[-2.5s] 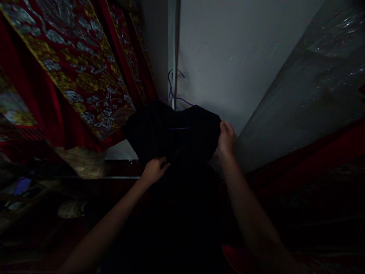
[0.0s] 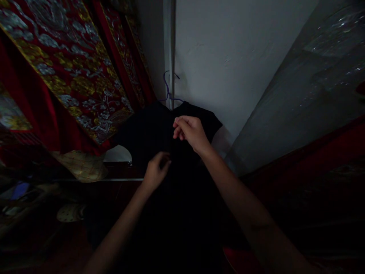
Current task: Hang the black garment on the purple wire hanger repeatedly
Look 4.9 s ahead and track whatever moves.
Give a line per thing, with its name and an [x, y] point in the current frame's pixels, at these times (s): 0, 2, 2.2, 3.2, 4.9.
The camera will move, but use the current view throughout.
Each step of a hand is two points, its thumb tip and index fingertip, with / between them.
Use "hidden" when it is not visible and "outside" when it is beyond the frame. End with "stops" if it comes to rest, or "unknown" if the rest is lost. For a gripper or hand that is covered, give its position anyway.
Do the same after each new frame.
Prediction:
black garment: [177, 174] [167, 163] [171, 162] [178, 174] [202, 193]
right hand: [173, 116]/[173, 125] [173, 155]/[173, 164] [178, 156]/[179, 164] [175, 164]/[172, 153] [223, 158]/[222, 150]

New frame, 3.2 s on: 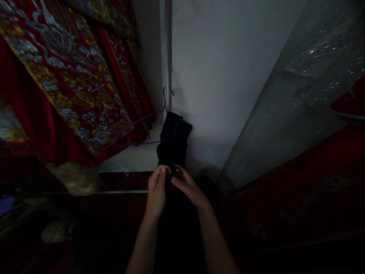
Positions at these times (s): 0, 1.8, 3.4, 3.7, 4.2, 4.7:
black garment: [174, 186] [200, 207] [182, 192] [179, 188] [182, 173] [175, 179]
purple wire hanger: [159, 120] [159, 120] [159, 120] [159, 120] [159, 120] [163, 112]
left hand: [166, 166]/[170, 174] [186, 179]/[186, 180] [132, 139]/[133, 143] [140, 128]/[146, 123] [129, 122]/[128, 123] [130, 125]/[131, 120]
right hand: [171, 177]/[169, 165] [219, 170]/[218, 162] [184, 141]/[184, 144] [197, 130]/[196, 124] [212, 112]/[209, 117] unknown

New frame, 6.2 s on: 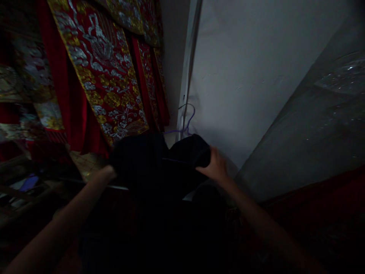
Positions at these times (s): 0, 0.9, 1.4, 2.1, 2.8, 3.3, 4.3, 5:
black garment: [165, 194] [179, 187] [170, 188] [177, 197] [183, 181] [177, 175] [172, 175] [178, 179]
purple wire hanger: [184, 135] [186, 121] stops
right hand: [196, 165]/[203, 146] [198, 154]/[210, 139] [174, 179]/[174, 188] [182, 180]/[180, 190] [180, 188]/[176, 197] [175, 177]/[174, 188] [171, 184]/[171, 191] [178, 188]/[178, 189]

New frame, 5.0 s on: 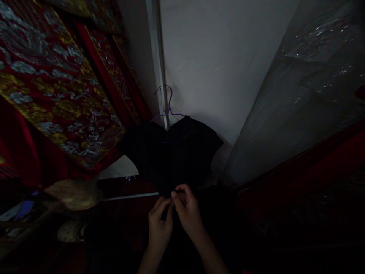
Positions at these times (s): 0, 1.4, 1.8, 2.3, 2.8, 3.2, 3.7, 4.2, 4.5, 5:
black garment: [172, 181] [175, 187] [176, 180] [182, 178] [175, 182] [160, 179] [158, 179] [161, 185] [161, 184] [155, 182]
left hand: [172, 203]/[176, 202] [174, 203]/[176, 206] [186, 200]/[188, 201] [178, 138]/[180, 138] [172, 135]/[173, 138] [123, 132]/[127, 134] [109, 139]/[112, 138] [107, 145]/[110, 145] [96, 141]/[99, 142] [99, 140]/[102, 142]
right hand: [173, 192]/[174, 192] [177, 174]/[175, 180] [183, 129]/[180, 133] [185, 138]/[185, 143] [175, 145]/[176, 149] [172, 187]/[171, 190] [173, 192]/[172, 197] [174, 199]/[174, 202] [168, 208]/[167, 210] [162, 220]/[162, 221]

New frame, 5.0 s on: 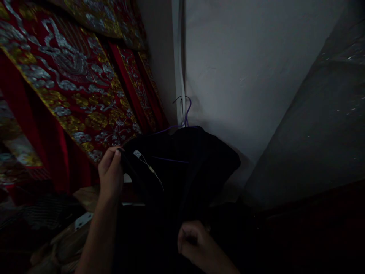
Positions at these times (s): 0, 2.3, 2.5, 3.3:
black garment: [174, 199] hidden [199, 242] [185, 216]
left hand: [122, 150]/[123, 152] [209, 248]/[206, 235] [187, 206]/[189, 186] [165, 202]/[166, 204]

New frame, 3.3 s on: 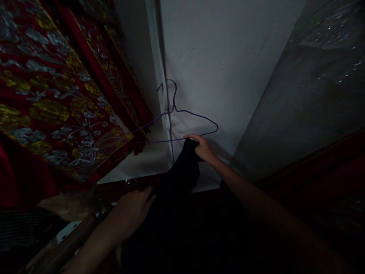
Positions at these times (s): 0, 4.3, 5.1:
black garment: [174, 205] [182, 191] [187, 194]
purple wire hanger: [175, 120] [175, 120] [170, 113]
left hand: [153, 195]/[154, 197] [139, 156]/[135, 150] [130, 145]/[132, 142]

